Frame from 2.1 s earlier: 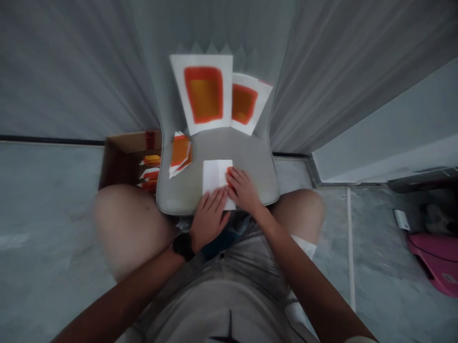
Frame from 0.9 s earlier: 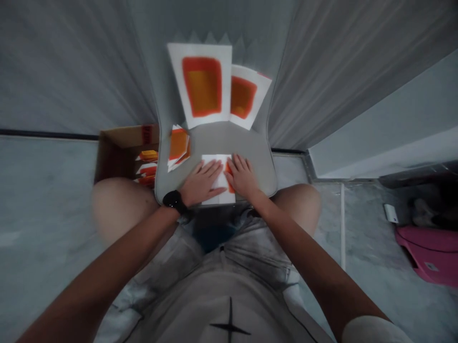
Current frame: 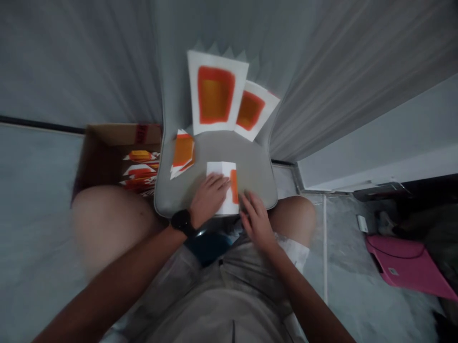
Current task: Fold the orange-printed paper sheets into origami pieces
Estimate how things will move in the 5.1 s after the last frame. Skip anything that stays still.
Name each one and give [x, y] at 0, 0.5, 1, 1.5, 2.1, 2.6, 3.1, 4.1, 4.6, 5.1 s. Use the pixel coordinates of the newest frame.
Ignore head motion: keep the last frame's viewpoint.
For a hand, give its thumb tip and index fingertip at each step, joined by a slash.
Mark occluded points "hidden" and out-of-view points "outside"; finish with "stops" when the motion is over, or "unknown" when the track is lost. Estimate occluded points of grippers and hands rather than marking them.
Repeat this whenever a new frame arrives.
white and orange folded paper sheet: [223, 188] [222, 187] [230, 183] [226, 180] stops
left hand: [227, 192]/[234, 182] [234, 212]/[239, 198] [243, 209]/[247, 198] [229, 182]/[233, 174] [227, 175]/[228, 163] [228, 175]/[227, 161] [229, 173]/[227, 158] [230, 173]/[229, 155] [229, 172]/[230, 158] [226, 162]/[231, 156]
right hand: [242, 212]/[240, 194] [252, 200]/[247, 189] [239, 168]/[238, 169] [238, 162]/[236, 164] [233, 163]/[230, 159] [234, 159]/[231, 159] [231, 167]/[224, 161] [237, 164]/[233, 162] [236, 163]/[231, 160] [235, 165]/[227, 163]

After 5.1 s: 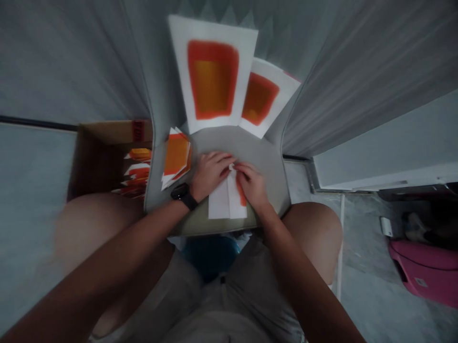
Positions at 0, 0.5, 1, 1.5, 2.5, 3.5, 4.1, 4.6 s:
white and orange folded paper sheet: [228, 191] [227, 192] [237, 200] [240, 202] [238, 200] [242, 198] [240, 201] [240, 201]
left hand: [229, 167]/[236, 159] [231, 166]/[232, 160] [237, 174]/[235, 174] [237, 181]/[240, 182] [230, 176]/[235, 174] [234, 175]/[235, 175] stops
right hand: [240, 170]/[231, 167] [239, 175]/[230, 173] [243, 178]/[235, 177] [241, 186]/[231, 186] [244, 179]/[239, 174] [246, 178]/[236, 176] [234, 177]/[233, 184] [234, 177]/[235, 185]

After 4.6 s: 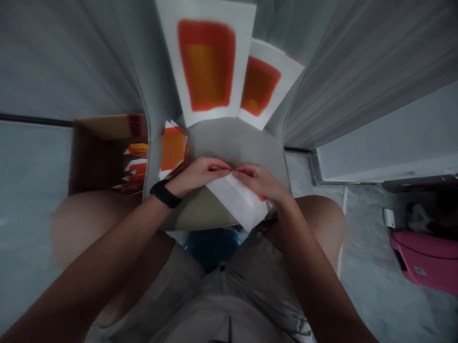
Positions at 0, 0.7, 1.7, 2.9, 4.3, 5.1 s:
white and orange folded paper sheet: [238, 196] [238, 199] [238, 199] [240, 201] [241, 211] [239, 208]
left hand: [233, 172]/[233, 171] [230, 172]/[232, 172] [229, 175]/[234, 169] [232, 177]/[234, 179] [228, 191]/[218, 194] [226, 189]/[214, 195]
right hand: [232, 172]/[233, 180] [230, 176]/[233, 181] [236, 182]/[233, 180] [237, 177]/[239, 184] [236, 187]/[231, 192] [242, 179]/[234, 180]

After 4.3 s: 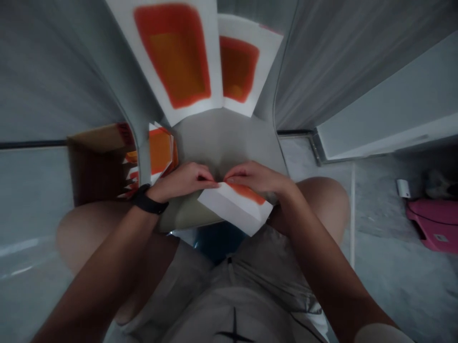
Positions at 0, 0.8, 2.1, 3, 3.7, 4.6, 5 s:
white and orange folded paper sheet: [237, 204] [235, 200] [233, 189] [212, 179] [214, 178] stops
left hand: [221, 186]/[212, 190] [217, 184]/[208, 191] [220, 181]/[220, 179] [205, 201]/[198, 198] [205, 216]/[214, 204] [222, 227]/[215, 206] [221, 227]/[215, 205]
right hand: [228, 181]/[224, 186] [232, 172]/[225, 174] [250, 150]/[241, 148] [223, 206]/[216, 201] [218, 194]/[222, 195] [226, 211]/[226, 193] [226, 209]/[227, 191]

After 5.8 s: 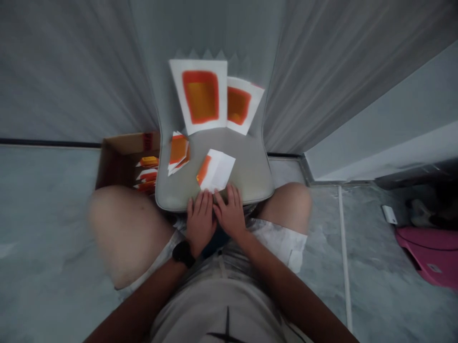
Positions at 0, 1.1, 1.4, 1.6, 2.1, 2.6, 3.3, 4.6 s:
left hand: [214, 213]/[212, 193] [215, 214]/[212, 193] [215, 211]/[211, 192] [210, 201]/[204, 182] [219, 193]/[210, 175] [216, 194]/[210, 176] [217, 193]/[209, 175] [216, 168]/[222, 164]
right hand: [216, 203]/[216, 188] [226, 195]/[223, 185] [226, 195]/[223, 185] [226, 195]/[223, 185] [225, 194]/[223, 184] [216, 203]/[217, 187] [217, 202]/[220, 187] [226, 161]/[231, 158]

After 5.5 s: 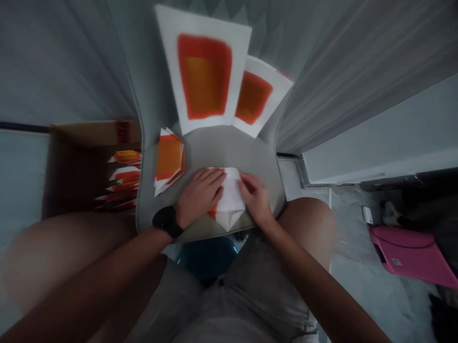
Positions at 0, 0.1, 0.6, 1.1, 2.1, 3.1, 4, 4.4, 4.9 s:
right hand: [239, 180]/[235, 174] [239, 179]/[233, 173] [233, 184]/[225, 177] [231, 184]/[225, 179] [234, 185]/[227, 176] [235, 185]/[229, 175] [235, 183]/[231, 174] [232, 188]/[226, 178] [235, 190]/[233, 178]

